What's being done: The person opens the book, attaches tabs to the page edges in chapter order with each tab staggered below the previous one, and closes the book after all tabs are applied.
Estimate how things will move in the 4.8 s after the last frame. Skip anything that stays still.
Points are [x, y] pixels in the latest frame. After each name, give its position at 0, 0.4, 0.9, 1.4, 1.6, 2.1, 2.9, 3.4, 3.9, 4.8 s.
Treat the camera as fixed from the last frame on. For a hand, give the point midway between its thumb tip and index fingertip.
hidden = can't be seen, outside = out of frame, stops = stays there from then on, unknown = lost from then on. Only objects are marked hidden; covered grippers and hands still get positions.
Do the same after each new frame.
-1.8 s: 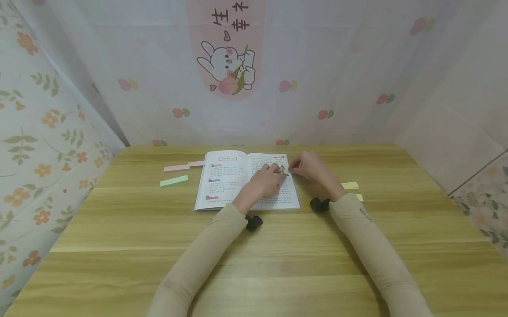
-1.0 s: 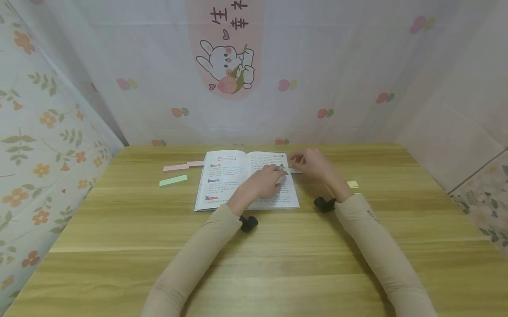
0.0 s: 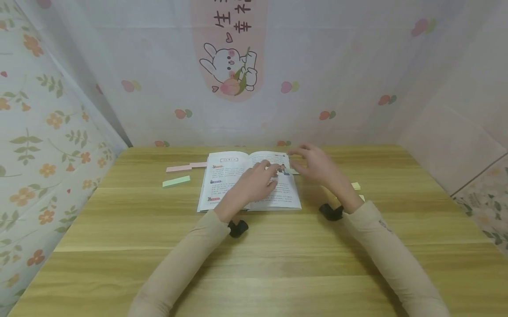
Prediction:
left hand: [281, 175] [276, 176] [267, 179] [258, 185] [252, 187] [242, 194] [234, 198] stops
right hand: [293, 159] [294, 163] [290, 175] [291, 189] [290, 195] [290, 199] [290, 201] [291, 203] [287, 204] [284, 202]

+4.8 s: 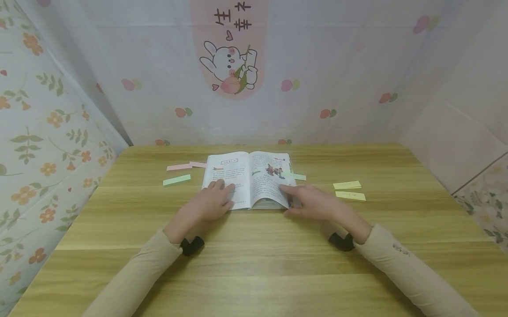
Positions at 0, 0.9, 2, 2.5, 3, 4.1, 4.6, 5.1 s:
green sticky tab: [295, 176] [295, 171] [298, 150] [296, 147] [295, 146] [278, 134] [272, 131] [265, 128]
left hand: [235, 197] [235, 197] [234, 195] [234, 194] [236, 191] [251, 173] [260, 163] [266, 157]
right hand: [285, 201] [289, 194] [292, 174] [291, 169] [290, 171] [281, 165] [274, 164] [265, 164]

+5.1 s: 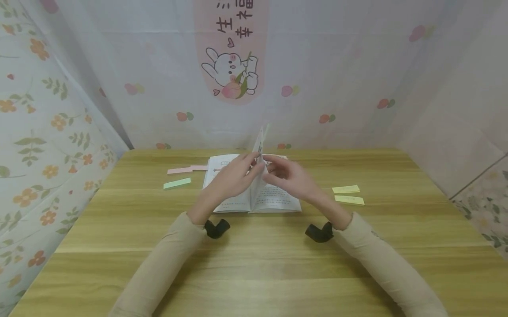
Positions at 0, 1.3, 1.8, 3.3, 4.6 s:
green sticky tab: [265, 132] hidden hidden [213, 142] [199, 160]
left hand: [266, 161] [254, 166] [251, 160] [220, 173] [211, 186]
right hand: [265, 167] [258, 176] [256, 179] [246, 188] [247, 199]

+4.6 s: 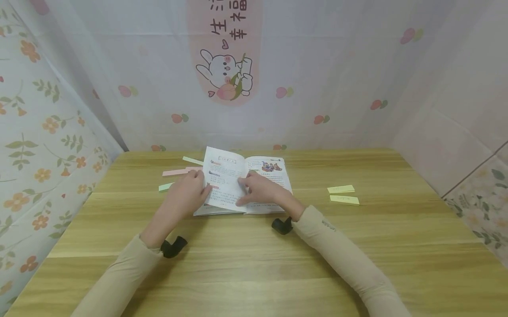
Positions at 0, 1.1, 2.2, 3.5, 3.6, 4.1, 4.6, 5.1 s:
green sticky tab: [194, 161] [192, 178] stops
left hand: [207, 187] [205, 203] [215, 198] stops
right hand: [242, 200] [237, 198] [237, 194] [238, 167] [238, 167] [239, 168] [240, 177] [240, 177]

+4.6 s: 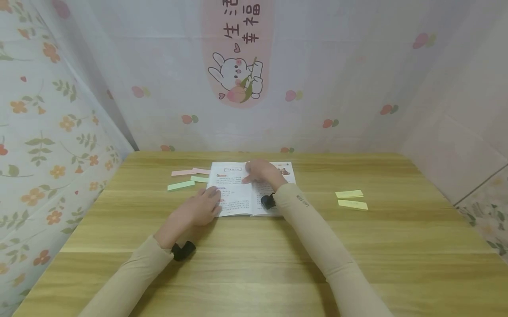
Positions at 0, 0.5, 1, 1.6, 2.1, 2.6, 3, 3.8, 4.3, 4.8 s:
right hand: [248, 179] [247, 179] [250, 190] [249, 194] [251, 206] [251, 210] [250, 211] [253, 213] [252, 217] [248, 210]

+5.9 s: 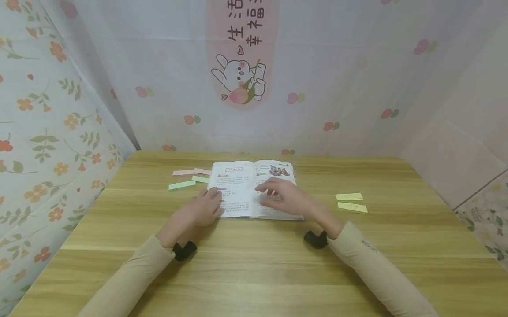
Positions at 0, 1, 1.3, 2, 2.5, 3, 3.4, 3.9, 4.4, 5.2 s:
right hand: [261, 197] [292, 189] [300, 188] [319, 188] [331, 189] [339, 187] [344, 190] [347, 194] [350, 196] [351, 198]

